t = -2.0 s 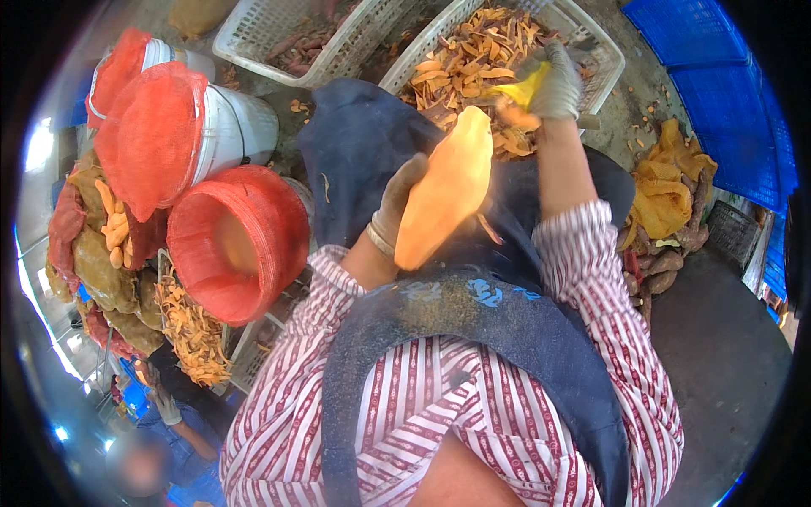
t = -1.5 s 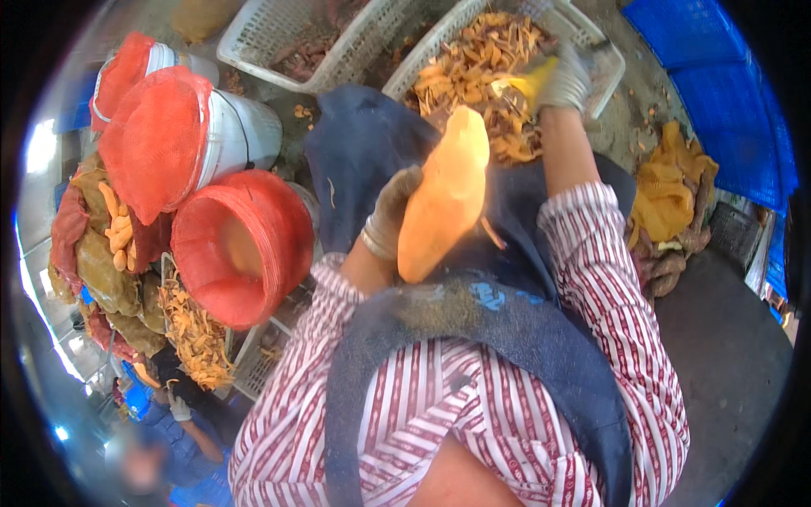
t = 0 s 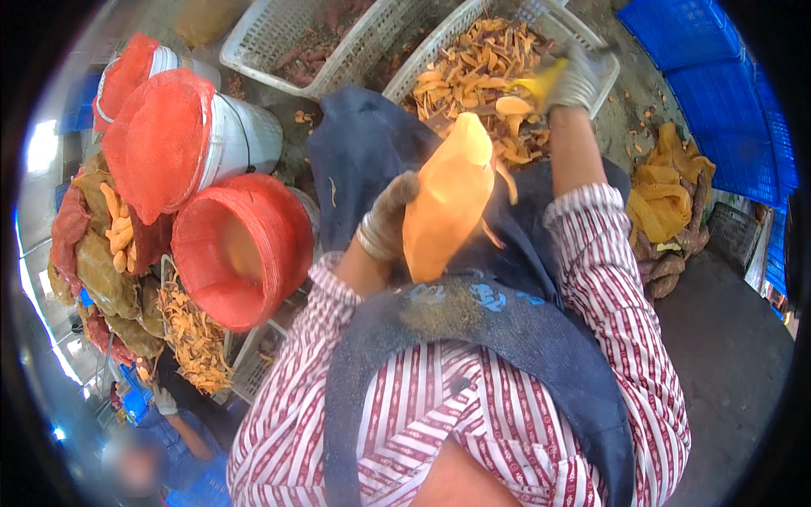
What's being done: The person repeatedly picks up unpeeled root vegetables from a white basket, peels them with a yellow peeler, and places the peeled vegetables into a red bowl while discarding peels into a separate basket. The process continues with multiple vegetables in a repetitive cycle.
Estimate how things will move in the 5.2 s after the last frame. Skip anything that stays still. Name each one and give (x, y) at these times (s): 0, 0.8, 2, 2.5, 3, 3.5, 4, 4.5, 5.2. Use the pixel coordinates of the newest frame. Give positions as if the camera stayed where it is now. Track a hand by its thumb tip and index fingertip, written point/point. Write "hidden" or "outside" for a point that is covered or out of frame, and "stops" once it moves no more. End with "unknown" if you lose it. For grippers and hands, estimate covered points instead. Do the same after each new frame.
peeled orange sweet potato: (450, 195) (445, 185) (453, 190) (439, 177) (449, 183) (446, 189) (447, 179) (438, 176) (435, 186)
yellow peeler: (540, 86) (507, 102) (488, 105) (493, 119) (496, 105) (492, 119) (493, 114) (508, 102) (553, 87)
left hand: (404, 171)/(464, 165) (402, 154)/(461, 155) (420, 144)/(467, 151) (395, 135)/(461, 144) (425, 146)/(460, 135) (401, 145)/(469, 155) (404, 143)/(466, 152) (399, 143)/(464, 148) (407, 171)/(453, 159)
right hand: (560, 37)/(559, 43) (533, 36)/(526, 41) (500, 37)/(494, 45) (528, 41)/(516, 49) (528, 32)/(519, 44) (530, 39)/(518, 47) (533, 37)/(520, 41) (549, 29)/(538, 38) (582, 37)/(576, 44)

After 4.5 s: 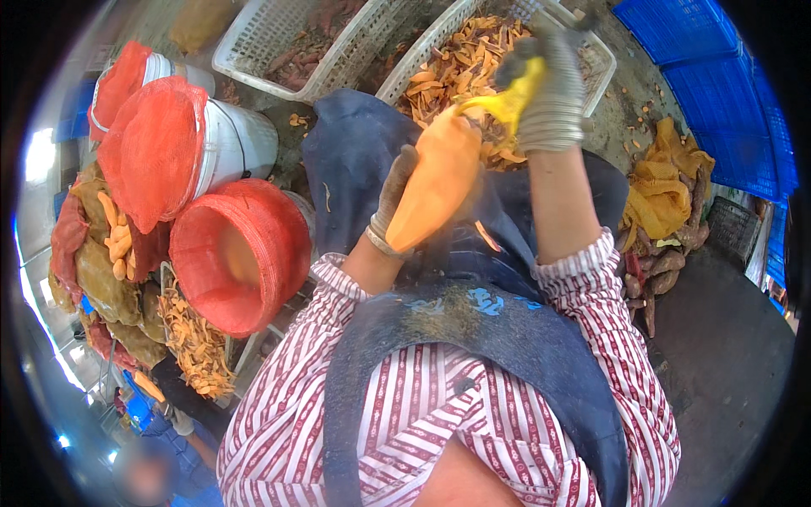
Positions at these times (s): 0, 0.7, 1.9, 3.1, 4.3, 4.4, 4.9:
peeled orange sweet potato: (437, 179) (433, 190) (224, 230) hidden hidden hidden hidden
yellow peeler: (509, 103) (556, 87) (543, 128) (528, 118) (550, 158) (545, 159) (528, 186)
long unpeeled sweet potato with cut tip: hidden hidden hidden (305, 14) (435, 161) (429, 156) (465, 112)
left hand: (397, 145)/(464, 150) (404, 174)/(453, 161) (217, 128)/(238, 112) (284, 46)/(293, 53) (404, 162)/(427, 137) (396, 161)/(418, 129) (424, 91)/(450, 92)
right hand: (553, 28)/(541, 38) (586, 36)/(581, 44) (549, 68)/(541, 88) (521, 72)/(519, 79) (521, 121)/(525, 118) (521, 111)/(522, 112) (521, 124)/(505, 123)

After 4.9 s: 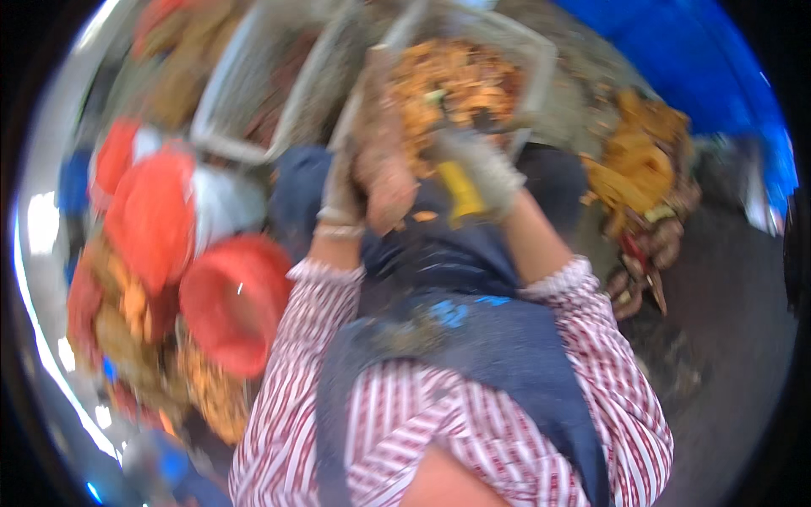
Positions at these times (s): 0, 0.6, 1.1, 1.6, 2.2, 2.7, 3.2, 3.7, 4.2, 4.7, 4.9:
yellow peeler: (461, 193) (662, 196) (583, 167) (488, 114) (470, 117) (465, 106) (466, 114) (440, 75) (465, 114) (480, 129) (468, 134)
long unpeeled sweet potato with cut tip: (383, 146) (705, 184) (713, 176) hidden hidden hidden hidden hidden hidden hidden hidden
thick reddish sweet potato with pointed end: (318, 33) (318, 33) (318, 33) (318, 33) (318, 33) (322, 33) (258, 16) (332, 85) (342, 144) (373, 192) (374, 200)
left hand: (347, 138)/(377, 130) (571, 134)/(562, 108) (356, 125)/(362, 118) (268, 106)/(270, 102) (296, 95)/(286, 92) (351, 26)/(355, 33) (265, 50)/(282, 45) (348, 161)/(322, 111) (340, 210)/(305, 139) (378, 206)/(392, 181) (378, 206)/(401, 204)
right hand: (435, 139)/(427, 143) (701, 203)/(692, 183) (622, 138)/(608, 139) (502, 53)/(494, 57) (468, 81)/(466, 86) (468, 75)/(471, 84) (461, 79)/(463, 81) (422, 84)/(423, 61) (445, 126)/(445, 106) (484, 62)/(478, 73) (491, 72)/(484, 82)

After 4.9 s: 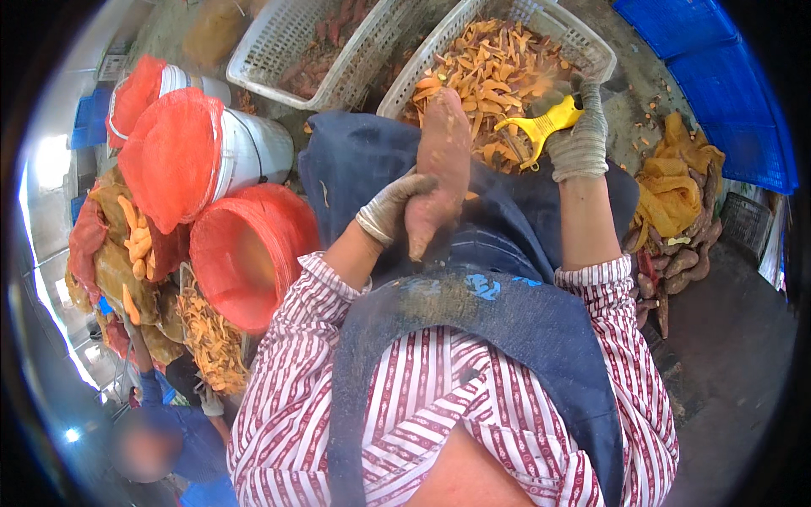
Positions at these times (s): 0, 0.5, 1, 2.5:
yellow peeler: (542, 127) (454, 165) (474, 165) (458, 161)
thick reddish sweet potato with pointed end: (438, 170) (442, 201) (434, 198) (422, 200)
left hand: (433, 176)/(452, 178) (436, 200)/(456, 217) (423, 196)/(451, 211) (405, 204)/(438, 214)
right hand: (579, 74)/(570, 81) (451, 105)/(451, 113) (476, 97)/(474, 107) (471, 92)/(468, 102)

